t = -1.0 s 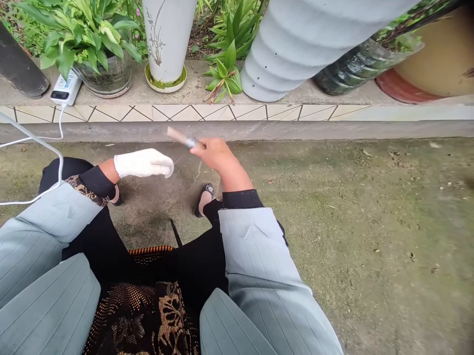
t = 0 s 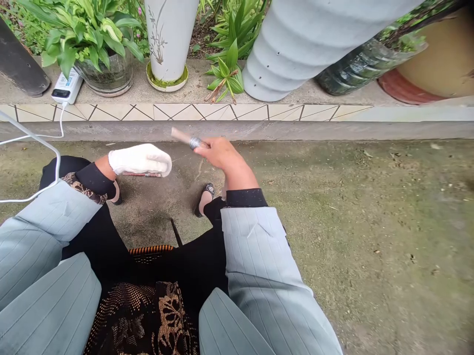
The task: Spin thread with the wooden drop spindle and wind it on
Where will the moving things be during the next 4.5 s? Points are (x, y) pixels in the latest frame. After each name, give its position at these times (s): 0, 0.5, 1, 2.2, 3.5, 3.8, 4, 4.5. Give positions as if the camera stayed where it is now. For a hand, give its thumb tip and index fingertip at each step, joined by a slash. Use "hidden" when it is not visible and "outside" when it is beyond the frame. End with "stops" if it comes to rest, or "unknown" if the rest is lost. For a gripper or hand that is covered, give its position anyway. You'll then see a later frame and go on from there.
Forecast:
wooden stick wound with grey thread: (197, 144) (220, 129) (178, 169) (184, 144) (178, 176) (213, 127) (203, 135) (197, 144)
small reddish wooden drop spindle: (142, 175) (139, 178) (139, 179) (140, 182) (135, 181) (140, 181) (142, 184) (140, 186)
left hand: (167, 170)/(164, 176) (168, 161)/(165, 168) (161, 142)/(160, 148) (170, 158)/(167, 164) (171, 164)/(165, 169) (174, 160)/(168, 168) (176, 172)/(170, 179) (168, 148)/(165, 156)
right hand: (194, 153)/(199, 156) (208, 119)/(205, 132) (180, 174)/(183, 175) (176, 143)/(181, 153) (181, 180)/(186, 180) (208, 119)/(202, 132) (194, 137)/(199, 143) (194, 148)/(192, 154)

